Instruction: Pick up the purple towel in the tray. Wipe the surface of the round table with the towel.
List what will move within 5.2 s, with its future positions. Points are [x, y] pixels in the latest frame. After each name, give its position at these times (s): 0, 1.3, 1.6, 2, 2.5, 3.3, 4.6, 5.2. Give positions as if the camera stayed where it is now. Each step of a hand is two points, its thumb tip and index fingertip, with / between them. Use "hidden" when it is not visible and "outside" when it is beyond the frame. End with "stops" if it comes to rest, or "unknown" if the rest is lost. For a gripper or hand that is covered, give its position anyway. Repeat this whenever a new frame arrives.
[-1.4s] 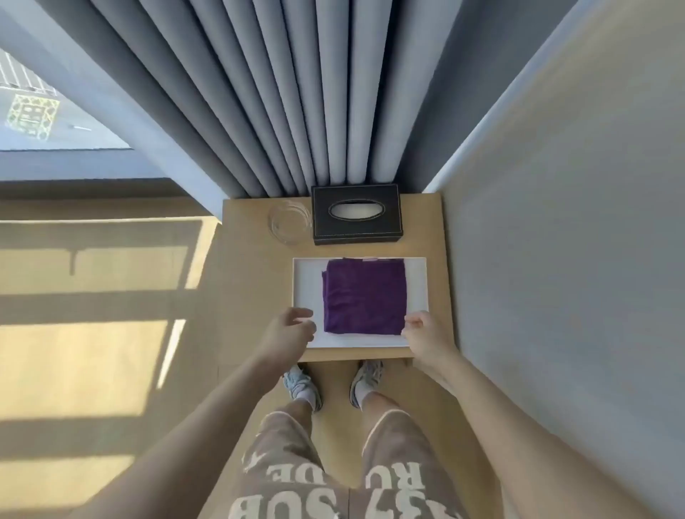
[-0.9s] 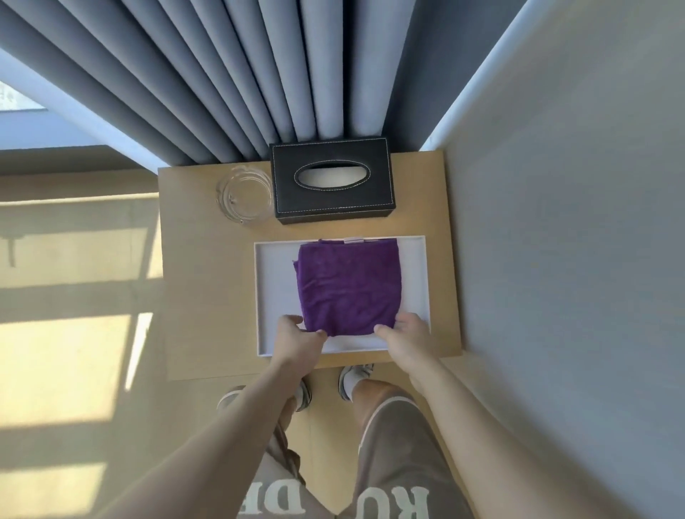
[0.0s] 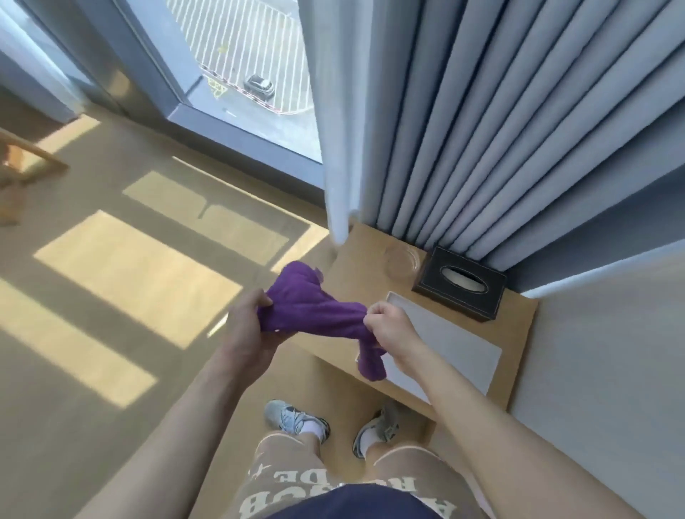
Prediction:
purple towel: [319, 312] outside outside outside outside outside outside outside
left hand: [275, 305]/[280, 301] outside outside outside outside outside outside outside
right hand: [369, 326]/[365, 324] outside outside outside outside outside outside outside

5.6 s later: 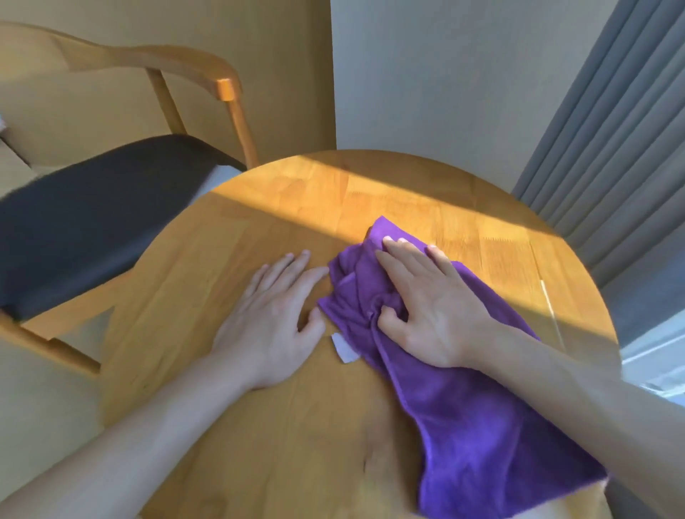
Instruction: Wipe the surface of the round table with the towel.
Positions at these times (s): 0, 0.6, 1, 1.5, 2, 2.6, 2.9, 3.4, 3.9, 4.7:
purple towel: [455, 385] [473, 402] [472, 354] [472, 427] [469, 353] [515, 336] [528, 416] [522, 349] [545, 390] [540, 369]
left hand: [315, 306]/[325, 264] [317, 311]/[321, 268] [327, 308]/[329, 264] [316, 297]/[321, 261] [358, 289]/[337, 250] [394, 303]/[395, 268] stops
right hand: [384, 304]/[378, 254] [387, 328]/[368, 273] [426, 267]/[433, 271] [371, 346]/[369, 284] [416, 270]/[429, 272] [473, 256]/[471, 246] [460, 339]/[432, 298] [471, 265]/[469, 262] [496, 307]/[472, 268] [506, 276]/[504, 275]

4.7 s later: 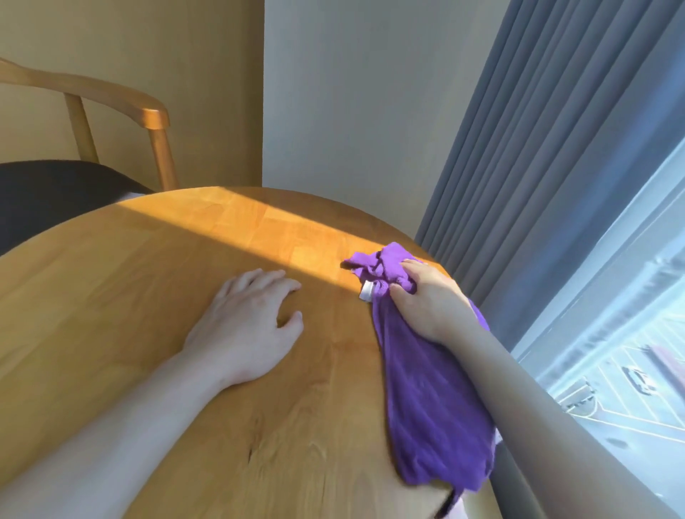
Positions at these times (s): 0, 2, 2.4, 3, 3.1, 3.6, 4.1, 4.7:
purple towel: [426, 369] [423, 358] [403, 427] [434, 360] [433, 381] [438, 355] [409, 427] [437, 391]
right hand: [395, 285]/[395, 288] [404, 273]/[409, 279] [381, 347]/[379, 321] [405, 277]/[411, 276] [400, 295]/[413, 303] [404, 279]/[411, 269] [384, 348]/[392, 316] [410, 317]/[413, 295]

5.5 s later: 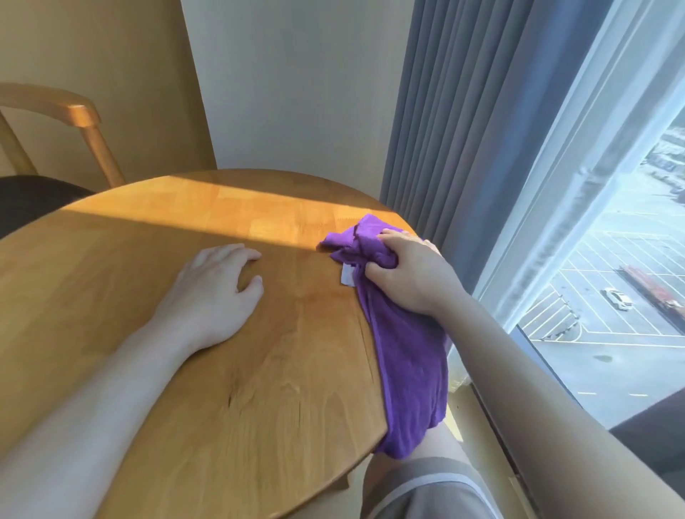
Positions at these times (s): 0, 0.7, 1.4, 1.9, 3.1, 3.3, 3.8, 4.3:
purple towel: [401, 334] [393, 344] [377, 363] [345, 383] [381, 331] [380, 363] [366, 351] [344, 397]
left hand: [260, 272]/[259, 250] [258, 275]/[257, 251] [252, 274]/[258, 250] [248, 275]/[258, 251] [250, 277]/[258, 254] [248, 280]/[258, 255] [239, 277]/[255, 251] [209, 306]/[218, 279]
right hand: [370, 264]/[383, 269] [353, 275]/[357, 273] [333, 293]/[333, 287] [295, 371]/[305, 293] [309, 258]/[333, 260] [306, 289]/[322, 280] [295, 275]/[312, 275] [242, 344]/[248, 302]

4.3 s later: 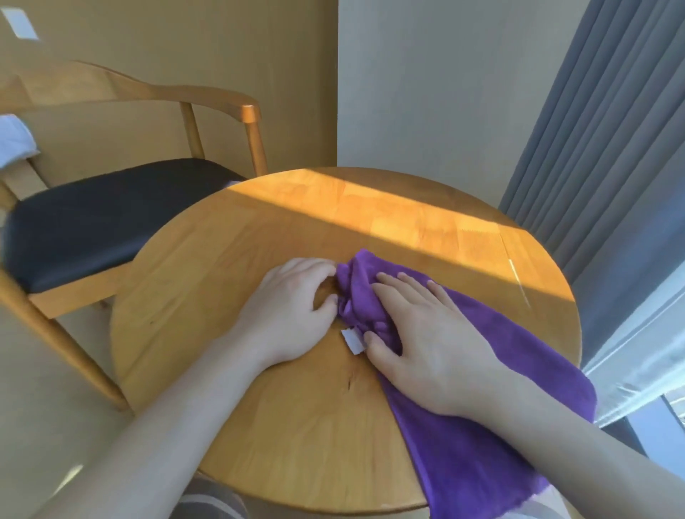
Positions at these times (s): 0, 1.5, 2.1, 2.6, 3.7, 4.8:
purple towel: [455, 412] [434, 358] [423, 322] [447, 393] [426, 354] [384, 299]
left hand: [336, 292]/[345, 268] [303, 276]/[304, 256] [303, 277]/[305, 254] [293, 278]/[304, 252] [292, 276]/[299, 251] [247, 305]/[259, 290]
right hand: [366, 333]/[369, 295] [345, 280]/[351, 266] [350, 245]/[365, 254] [337, 321]/[329, 285] [334, 276]/[333, 269] [312, 237]/[328, 243]

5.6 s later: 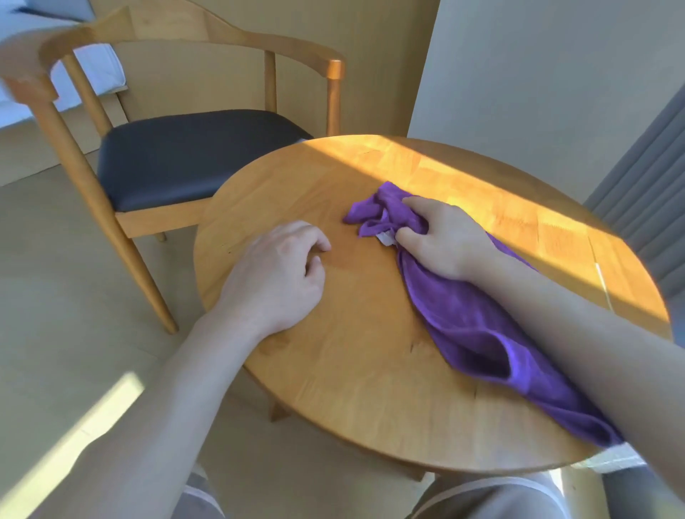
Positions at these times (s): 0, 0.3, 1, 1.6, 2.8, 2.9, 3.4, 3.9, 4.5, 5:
purple towel: [466, 316] [469, 324] [466, 295] [470, 382] [454, 322] [453, 321] [439, 412] [462, 361] [466, 308] [447, 345]
left hand: [315, 253]/[328, 245] [312, 253]/[327, 247] [300, 257]/[328, 248] [294, 265]/[324, 249] [285, 252]/[305, 236] [283, 251]/[306, 238] [270, 250]/[304, 236] [265, 246]/[291, 214] [272, 245]/[297, 214] [254, 230]/[283, 215]
right hand: [400, 229]/[401, 234] [395, 236]/[408, 243] [401, 214]/[412, 221] [388, 407]/[359, 321] [369, 238]/[372, 231] [371, 238]/[375, 230] [332, 423]/[292, 382] [356, 302]/[341, 257] [376, 246]/[358, 226] [325, 319]/[279, 279]

